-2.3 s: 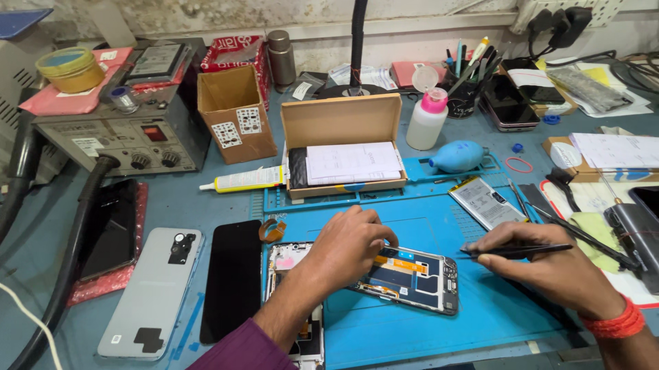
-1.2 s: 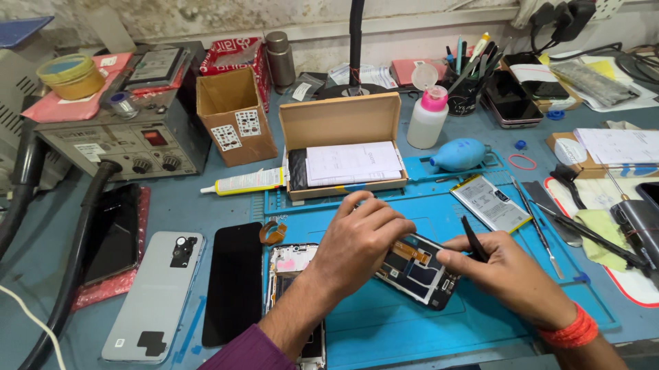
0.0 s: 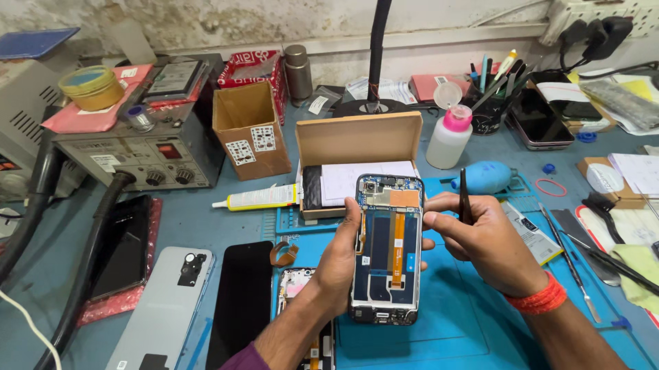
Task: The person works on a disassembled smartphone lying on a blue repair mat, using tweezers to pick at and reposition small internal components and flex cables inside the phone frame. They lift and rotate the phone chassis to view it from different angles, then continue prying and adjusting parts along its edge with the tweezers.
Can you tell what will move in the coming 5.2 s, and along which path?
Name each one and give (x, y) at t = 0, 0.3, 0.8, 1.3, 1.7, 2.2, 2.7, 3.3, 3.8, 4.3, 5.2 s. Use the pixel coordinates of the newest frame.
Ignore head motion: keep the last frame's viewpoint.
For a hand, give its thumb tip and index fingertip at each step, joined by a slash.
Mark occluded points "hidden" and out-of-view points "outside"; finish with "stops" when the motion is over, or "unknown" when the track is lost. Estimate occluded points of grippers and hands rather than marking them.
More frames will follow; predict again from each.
black tweezers: (465, 202) (468, 207) (471, 206) (467, 206) (464, 206) (461, 207) (461, 208) (461, 207) (453, 213) (456, 212) (449, 217)
left hand: (345, 199)/(415, 209) (355, 200)/(419, 210) (356, 204)/(420, 212) (363, 209)/(422, 222) (352, 202)/(416, 217) (354, 204)/(415, 215) (347, 203)/(409, 210) (350, 204)/(410, 213) (352, 205)/(409, 215) (341, 202)/(406, 208) (338, 203)/(405, 212)
right hand: (431, 217)/(422, 218) (434, 223)/(427, 226) (436, 225)/(428, 226) (436, 230)/(436, 234) (430, 230)/(425, 228) (428, 230)/(422, 227) (424, 234)/(417, 226) (423, 235)/(417, 229) (418, 236)/(415, 227) (420, 238)/(412, 220) (415, 244)/(404, 219)

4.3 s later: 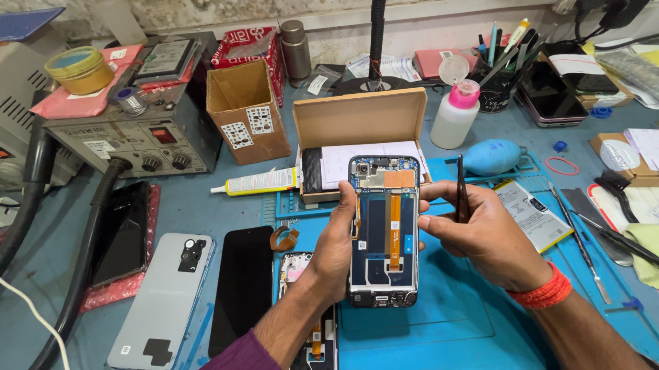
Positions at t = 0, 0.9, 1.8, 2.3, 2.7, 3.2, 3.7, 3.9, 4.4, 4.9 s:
open smartphone chassis with circuit board: (383, 231) (380, 229) (376, 225) (369, 219) (371, 221) (366, 217) (364, 215) (364, 215) (362, 214) (357, 210)
black tweezers: (462, 192) (455, 198) (448, 202) (444, 204) (442, 204) (440, 208) (439, 209) (438, 210) stops
left hand: (341, 185)/(409, 189) (338, 185)/(408, 194) (335, 182)/(403, 190) (321, 180)/(395, 185) (322, 181)/(395, 185) (314, 177)/(397, 183) (312, 179)/(390, 178) (312, 179)/(386, 175) (309, 176)/(387, 176) (297, 173)/(383, 172)
right hand: (423, 220)/(416, 202) (418, 226)/(407, 201) (415, 231)/(404, 192) (409, 232)/(398, 191) (408, 234)/(399, 200) (412, 239)/(396, 202) (410, 239)/(395, 202) (409, 238)/(397, 210) (406, 244)/(390, 216) (408, 244)/(391, 210)

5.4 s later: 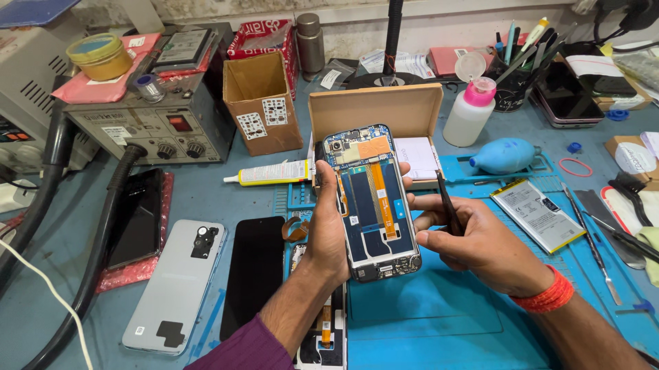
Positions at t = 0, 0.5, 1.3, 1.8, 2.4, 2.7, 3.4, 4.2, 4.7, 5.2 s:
black tweezers: (448, 206) (448, 207) (449, 209) (445, 213) (445, 215) (443, 216) (444, 217) (445, 219) (440, 219) (447, 219)
left hand: (315, 163)/(397, 162) (322, 166)/(397, 164) (326, 166)/(401, 166) (313, 162)/(395, 159) (313, 163)/(387, 155) (316, 164)/(390, 158) (308, 162)/(385, 155) (303, 161)/(381, 151) (314, 163)/(389, 157) (299, 161)/(379, 152)
right hand: (420, 235)/(405, 203) (422, 240)/(404, 211) (421, 240)/(409, 216) (418, 238)/(406, 222) (417, 240)/(407, 237) (418, 242)/(410, 240) (415, 242)/(406, 242) (417, 244)/(405, 245) (419, 251)/(417, 252) (416, 245)/(404, 245)

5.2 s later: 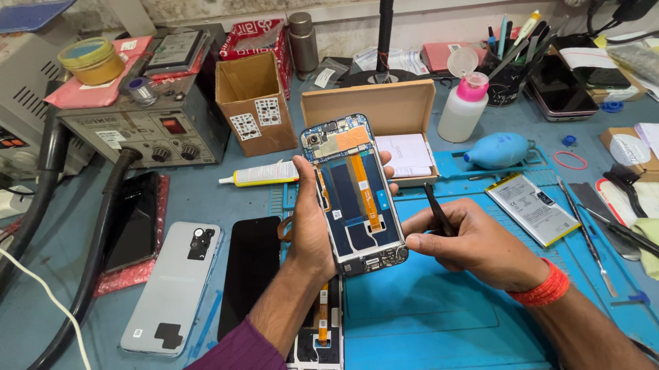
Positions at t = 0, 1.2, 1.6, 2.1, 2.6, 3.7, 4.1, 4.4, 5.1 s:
left hand: (291, 160)/(371, 150) (305, 163)/(380, 152) (294, 161)/(374, 150) (302, 162)/(377, 150) (288, 160)/(372, 148) (301, 166)/(378, 153) stops
right hand: (411, 241)/(399, 242) (411, 247)/(410, 249) (411, 244)/(402, 245) (412, 248)/(408, 249) (412, 243)/(404, 245) (412, 249)/(414, 252) (410, 246)/(409, 250) (410, 246)/(407, 249) (410, 247)/(401, 242)

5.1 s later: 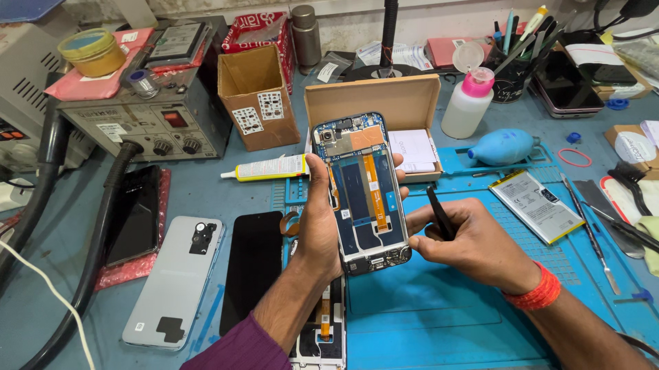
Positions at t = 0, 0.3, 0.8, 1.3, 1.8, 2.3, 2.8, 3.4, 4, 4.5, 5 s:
open smartphone chassis with circuit board: (362, 193) (364, 193) (369, 198) (373, 201) (373, 199) (370, 196) (370, 196) (377, 203) (374, 199) (372, 197) (382, 205)
black tweezers: (442, 216) (444, 215) (444, 214) (449, 207) (453, 207) stops
left hand: (304, 158)/(383, 149) (304, 159)/(385, 150) (312, 161)/(392, 156) (317, 161)/(400, 162) (318, 161)/(398, 159) (315, 161)/(393, 155) (314, 161)/(393, 153) (325, 162)/(407, 167) (320, 160)/(399, 156) (325, 161)/(394, 152) (337, 167)/(405, 161)
right hand: (413, 243)/(404, 238) (413, 242)/(403, 235) (415, 241)/(416, 244) (418, 234)/(416, 237) (418, 231)/(414, 232) (419, 229)/(413, 229) (419, 227)/(414, 228) (421, 228)/(419, 235) (422, 226)/(415, 229) (421, 225)/(414, 229) (422, 229)/(419, 237)

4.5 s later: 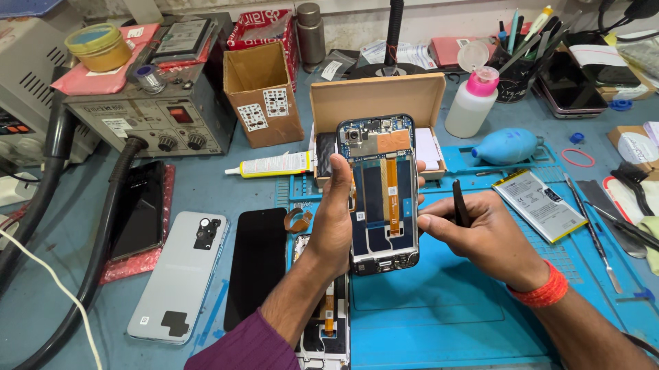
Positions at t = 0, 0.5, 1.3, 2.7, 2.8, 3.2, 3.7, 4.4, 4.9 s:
open smartphone chassis with circuit board: (378, 194) (387, 202) (388, 201) (391, 203) (392, 203) (396, 205) (400, 208) (401, 211) (405, 215)
black tweezers: (461, 208) (459, 207) (466, 202) (470, 201) (469, 201) (472, 200) (480, 195) (479, 197) (490, 190)
left hand: (333, 157)/(401, 149) (345, 163)/(412, 158) (344, 162)/(412, 156) (348, 162)/(418, 162) (349, 162)/(419, 163) (358, 165)/(423, 170) (364, 167)/(429, 174) (373, 171)/(435, 186) (378, 180)/(429, 190)
right hand: (425, 222)/(418, 227) (426, 226)/(423, 235) (431, 215)/(427, 228) (434, 213)/(428, 219) (434, 213)/(428, 219) (436, 209)/(430, 216) (441, 205)/(434, 202) (442, 204)/(434, 212) (450, 193)/(448, 211)

